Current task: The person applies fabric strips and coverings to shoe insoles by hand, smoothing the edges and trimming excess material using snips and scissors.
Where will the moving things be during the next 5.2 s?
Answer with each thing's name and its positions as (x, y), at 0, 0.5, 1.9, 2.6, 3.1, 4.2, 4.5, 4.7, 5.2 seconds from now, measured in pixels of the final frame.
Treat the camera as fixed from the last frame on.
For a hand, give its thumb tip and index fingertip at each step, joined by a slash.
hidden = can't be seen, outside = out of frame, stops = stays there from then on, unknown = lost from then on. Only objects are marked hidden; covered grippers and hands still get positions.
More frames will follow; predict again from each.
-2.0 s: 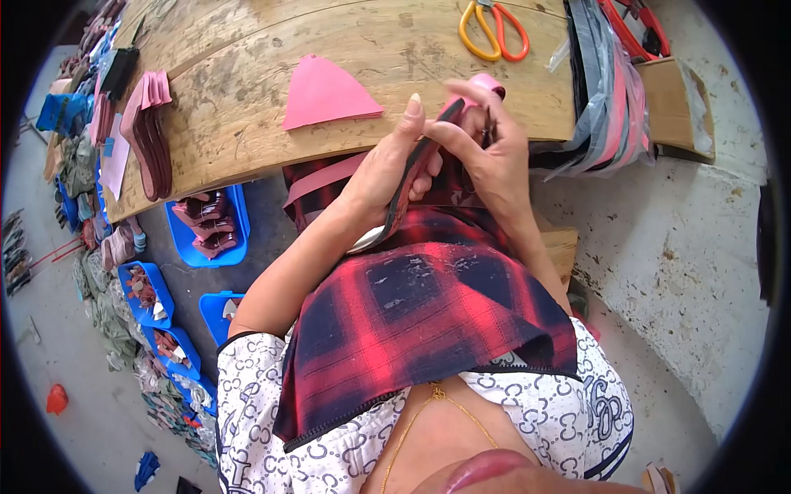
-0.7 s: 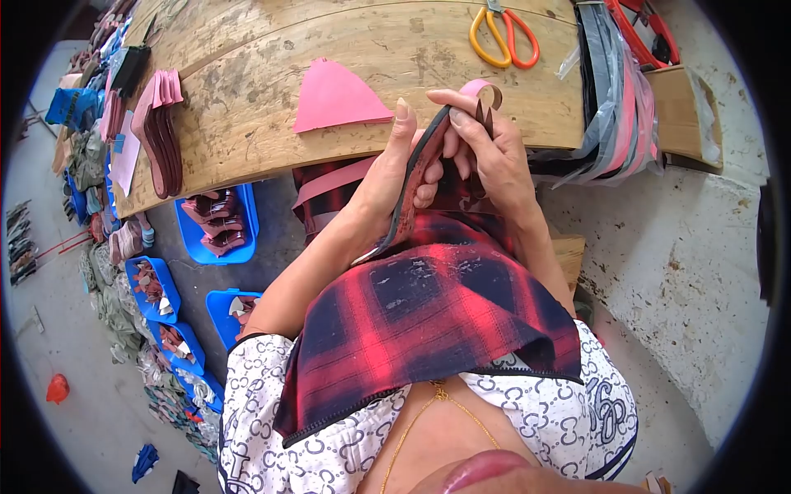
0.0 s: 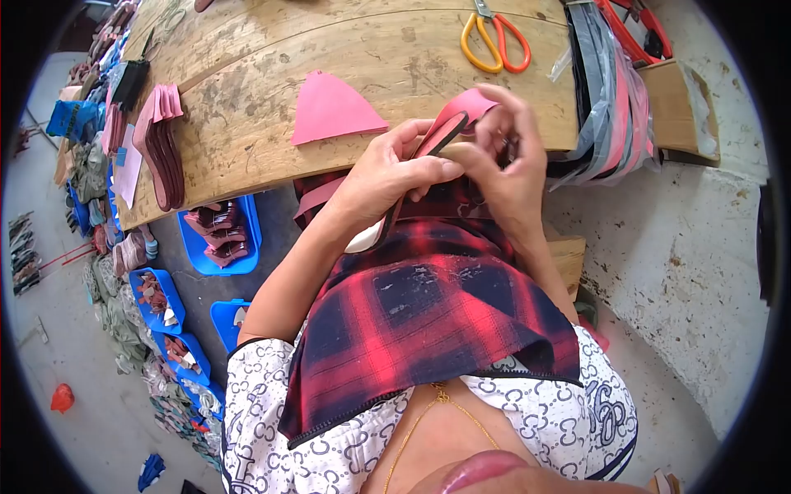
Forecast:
maroon shoe insole with white toe: (405, 185) (392, 190) (414, 102) (448, 101) (492, 61) (483, 136) (484, 104) (457, 107) (431, 156)
pink and maroon fabric strip: (473, 101) (461, 104) outside (519, 107) (527, 3) (531, 53) (509, 27) (496, 44) (487, 51)
small dark thread snips: (508, 148) (498, 176) (560, 8) hidden hidden (573, 57) hidden hidden hidden
left hand: (454, 168)/(446, 133) (434, 149)/(443, 134) outside (409, 22)/(417, 18) (467, 128)/(462, 38) (447, 184)/(464, 106) (457, 157)/(482, 73) (440, 156)/(457, 74) (399, 201)/(422, 107)
right hand: (460, 134)/(470, 114) (496, 119)/(459, 149) outside (429, 160)/(464, 84) (580, 25)/outside (526, 39)/(530, 50) (510, 35)/(505, 42) (513, 72)/(495, 92) (477, 93)/(441, 92)

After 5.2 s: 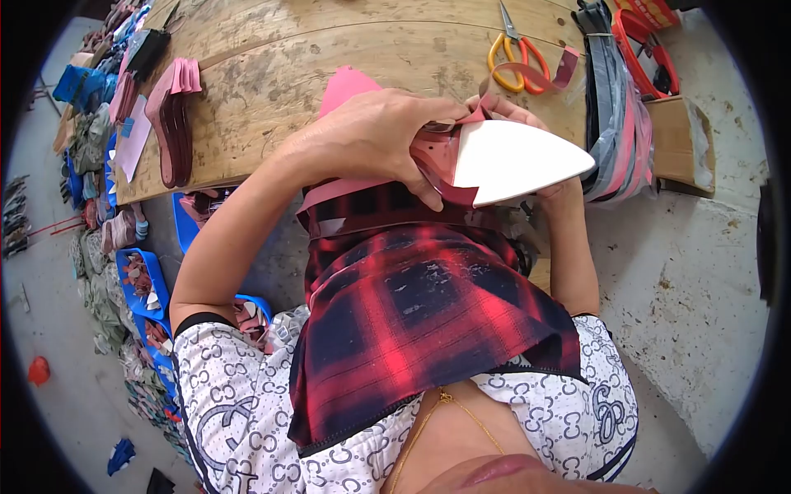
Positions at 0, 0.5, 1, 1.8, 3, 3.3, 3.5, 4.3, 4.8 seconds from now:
maroon shoe insole with white toe: (463, 161) (461, 164) (417, 126) (387, 179) (346, 111) (340, 115) (311, 136) (272, 149) (270, 172)
pink and maroon fabric strip: (519, 72) (522, 91) (567, 64) (576, 59) stops
small dark thread snips: hidden hidden (584, 74) hidden (393, 102) (360, 97) (337, 95) (358, 116) (362, 102)
left hand: (429, 200)/(458, 114) (419, 208)/(462, 125) (402, 180)/(411, 107) (377, 144)/(380, 134) (319, 69)/(352, 84) (308, 78)/(347, 76) (270, 107)/(316, 89) (222, 150)/(262, 126) (235, 157)/(268, 171)
right hand: (509, 109)/(472, 103) (512, 122)/(475, 109) (573, 62)/(552, 48) (438, 102)/(426, 96) (359, 89)/(354, 115) (350, 87)/(359, 110) (304, 103)/(313, 110) (355, 126)/(348, 106) (353, 106)/(352, 97)

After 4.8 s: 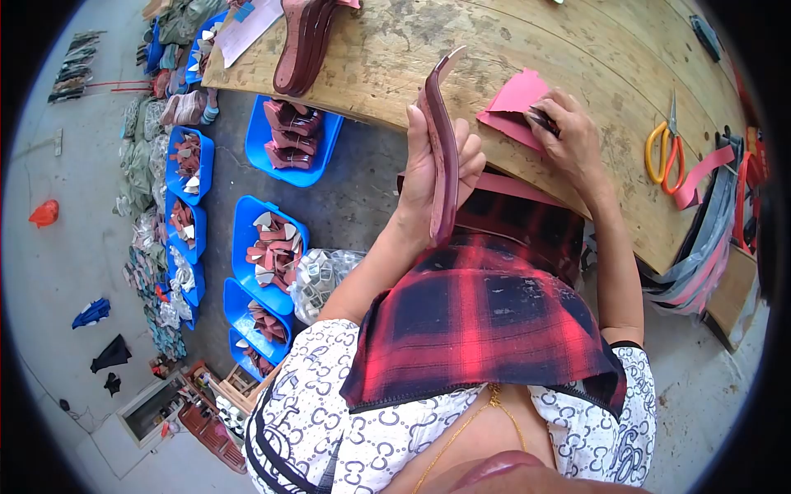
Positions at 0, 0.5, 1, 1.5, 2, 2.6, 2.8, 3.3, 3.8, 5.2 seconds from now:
maroon shoe insole with white toe: (442, 146) (464, 152) (498, 234) (502, 273) (514, 262) (494, 259) (491, 260) (488, 268) (495, 278) (478, 284)
small dark thread snips: (544, 121) (527, 189) (562, 258) (550, 285) (558, 261) (516, 270) (511, 272) (509, 281) (523, 303) (487, 296)
pink triangular fabric piece: (517, 105) (529, 118) (529, 118) (529, 118) hidden hidden hidden hidden hidden hidden
left hand: (405, 106)/(442, 144) (439, 149)/(483, 155) (488, 243)/(489, 210) (484, 274)/(484, 258) (498, 275)/(501, 255) (483, 266)/(481, 248) (483, 269)/(481, 251) (484, 280)/(477, 264) (479, 283)/(482, 277) (466, 277)/(474, 270)
right hand: (534, 119)/(537, 110) (504, 186)/(502, 166) (537, 262)/(537, 243) (528, 291)/(528, 280) (538, 262)/(551, 248) (509, 272)/(521, 258) (504, 276)/(515, 262) (499, 285)/(507, 273) (501, 296)/(518, 277) (489, 278)/(491, 272)

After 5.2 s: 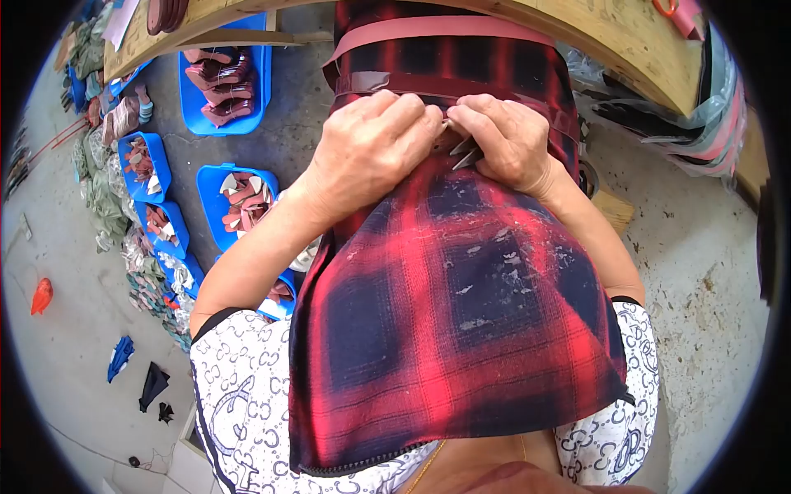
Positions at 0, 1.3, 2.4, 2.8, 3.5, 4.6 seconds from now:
maroon shoe insole with white toe: (445, 138) (469, 164) (445, 151) (442, 153) (441, 155) (453, 153)
small dark thread snips: (466, 153) (487, 146) (479, 132) (463, 133) (463, 145) (484, 127)
left hand: (425, 133)/(431, 116) (455, 146)/(448, 146) (435, 124)/(430, 137) (436, 124)/(431, 137) (441, 126)/(435, 138) (441, 124)/(438, 133)
right hand: (460, 126)/(459, 114) (497, 150)/(492, 135) (478, 141)/(484, 122) (479, 141)/(479, 124) (476, 160)/(474, 133) (485, 133)/(481, 119)

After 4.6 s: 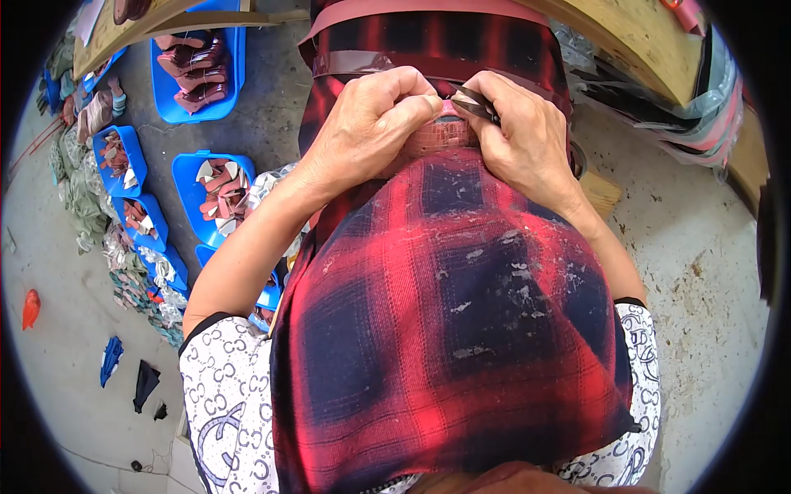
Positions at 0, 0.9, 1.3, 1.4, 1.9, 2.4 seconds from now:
maroon shoe insole with white toe: (442, 133) (421, 133) (418, 130) (418, 131) (420, 126) (439, 125)
small dark thread snips: (477, 106) (485, 161) (482, 153) (480, 153) (481, 167) (491, 138)
left hand: (430, 102)/(426, 112) (407, 107)/(409, 116) (402, 101)/(405, 113) (402, 101)/(405, 113) (401, 101)/(404, 110) (421, 101)/(418, 97)
right hand: (479, 112)/(473, 98) (463, 143)/(442, 113) (457, 138)/(436, 101) (457, 141)/(433, 102) (459, 152)/(450, 134) (477, 135)/(475, 104)

